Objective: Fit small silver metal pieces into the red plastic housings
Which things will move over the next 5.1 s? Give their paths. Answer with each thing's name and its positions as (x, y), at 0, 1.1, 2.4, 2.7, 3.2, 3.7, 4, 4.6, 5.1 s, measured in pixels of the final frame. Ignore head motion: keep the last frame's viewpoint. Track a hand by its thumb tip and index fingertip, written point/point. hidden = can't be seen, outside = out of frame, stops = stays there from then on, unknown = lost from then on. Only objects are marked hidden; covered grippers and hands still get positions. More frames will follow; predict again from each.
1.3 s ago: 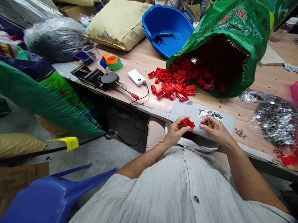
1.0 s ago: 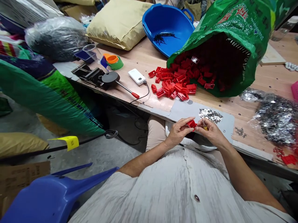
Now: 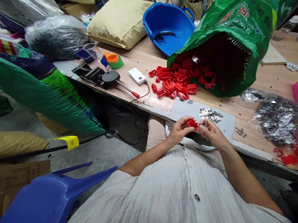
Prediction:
red plastic housing: (193, 125) (187, 119) (188, 120) (187, 122) (191, 128) (190, 135) hidden hidden hidden
red plastic housing: hidden hidden hidden hidden hidden hidden hidden (182, 95) (184, 112)
small yellow-handled screwdriver: (206, 125) (200, 125) (196, 124) hidden hidden hidden hidden hidden hidden
left hand: (195, 129)/(194, 119) (191, 124)/(193, 117) (191, 125)/(193, 119) (193, 126)/(191, 118) (188, 122)/(190, 125) (191, 130)/(187, 132) (189, 133)/(185, 130) (187, 134)/(184, 132) (183, 123)/(181, 118)
right hand: (199, 126)/(200, 126) (199, 126)/(194, 121) (196, 126)/(193, 124) (199, 129)/(195, 123) (196, 132)/(191, 124) (201, 131)/(194, 127) (202, 129)/(196, 127) (181, 98)/(184, 95) (188, 112)/(189, 117)

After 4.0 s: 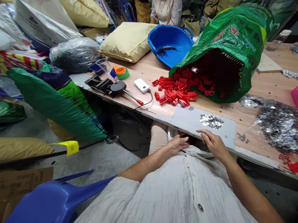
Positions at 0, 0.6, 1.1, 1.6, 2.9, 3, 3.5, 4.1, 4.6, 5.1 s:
red plastic housing: hidden (183, 102) (185, 117) (193, 128) (194, 135) (196, 135) (194, 136) (194, 138) (195, 138) (196, 141)
small yellow-handled screwdriver: hidden hidden hidden hidden (263, 145) (252, 141) (210, 138) (206, 139) (216, 137) (207, 136)
left hand: (190, 138)/(187, 135) (188, 140)/(186, 137) (184, 128)/(183, 123) (194, 131)/(193, 122) (200, 138)/(197, 129) (200, 139)/(196, 129) (200, 141)/(197, 134) (200, 141)/(199, 136) (201, 142)/(199, 135) (201, 143)/(201, 139)
right hand: (202, 134)/(197, 132) (182, 104)/(185, 102) (189, 118)/(190, 122) (199, 134)/(196, 137) (251, 139)/(252, 138) (243, 138)/(244, 137) (204, 138)/(203, 138) (201, 139)/(199, 139) (206, 136)/(205, 135) (199, 138)/(204, 139)

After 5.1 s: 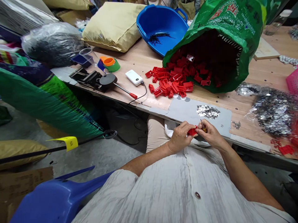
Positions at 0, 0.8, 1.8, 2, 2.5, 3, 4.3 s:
red plastic housing: (192, 132) (191, 133) (186, 126) (187, 126) (188, 123) (188, 123) (187, 117)
left hand: (197, 134)/(197, 130) (197, 141)/(194, 132) (193, 131)/(189, 124) (192, 130)/(189, 123) (189, 124)/(190, 114) (189, 123)/(190, 114) (191, 122)/(193, 115)
right hand: (195, 129)/(201, 130) (198, 134)/(199, 132) (202, 115)/(203, 115) (204, 114)/(204, 114) (196, 124)/(195, 124) (195, 127)/(193, 127) (196, 123)/(192, 121)

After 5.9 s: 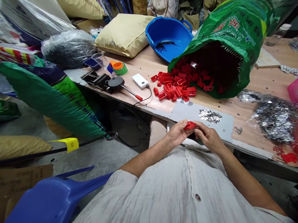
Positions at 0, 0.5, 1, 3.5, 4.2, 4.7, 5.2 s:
red plastic housing: hidden hidden hidden (194, 116) (198, 125) (193, 128) (194, 125)
right hand: (195, 130)/(191, 122) (195, 128)/(192, 123) (193, 128)/(189, 124) (197, 121)/(195, 121) (200, 127)/(198, 129) (216, 130)/(212, 128) (239, 133)/(239, 133)

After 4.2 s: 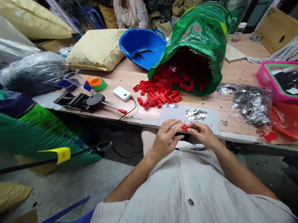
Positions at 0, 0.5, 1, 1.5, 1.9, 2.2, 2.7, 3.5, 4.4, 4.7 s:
red plastic housing: (184, 128) (181, 131) (182, 128) (184, 130) (182, 133) (180, 133) (183, 135) (185, 138) (176, 129) (175, 128)
small yellow-handled screwdriver: hidden hidden hidden (210, 129) (206, 129) (201, 129) (194, 129) (194, 131) hidden hidden
left hand: (184, 138)/(186, 124) (186, 135)/(184, 127) (184, 130)/(180, 123) (188, 135)/(185, 126) (187, 136)/(185, 127) (185, 136)/(182, 127) (187, 138)/(186, 131) (189, 144)/(186, 134) (179, 134)/(173, 128) (178, 132)/(173, 124)
right hand: (187, 130)/(187, 131) (203, 128)/(200, 126) (226, 125)/(226, 125) (202, 129)/(200, 129) (189, 131)/(187, 132) (188, 132)/(184, 131) (186, 132)/(191, 132) (189, 139)/(190, 135) (191, 117)/(191, 119) (193, 115)/(193, 114)

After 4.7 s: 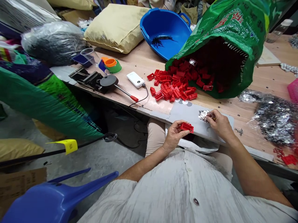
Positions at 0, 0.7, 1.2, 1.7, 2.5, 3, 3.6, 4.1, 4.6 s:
left hand: (190, 132)/(186, 123) (192, 132)/(189, 121) (191, 130)/(189, 119) (191, 128)/(191, 118) (193, 129)/(193, 120) (192, 127)/(195, 121) (191, 127)/(194, 122) (191, 128)/(194, 122) (192, 124)/(190, 123)
right hand: (206, 118)/(207, 117) (205, 122)/(200, 121) (205, 121)/(204, 122) (195, 131)/(195, 132) (200, 130)/(195, 125) (197, 129)/(194, 127) (196, 129)/(194, 128) (195, 128)/(193, 128) (199, 133)/(195, 123)

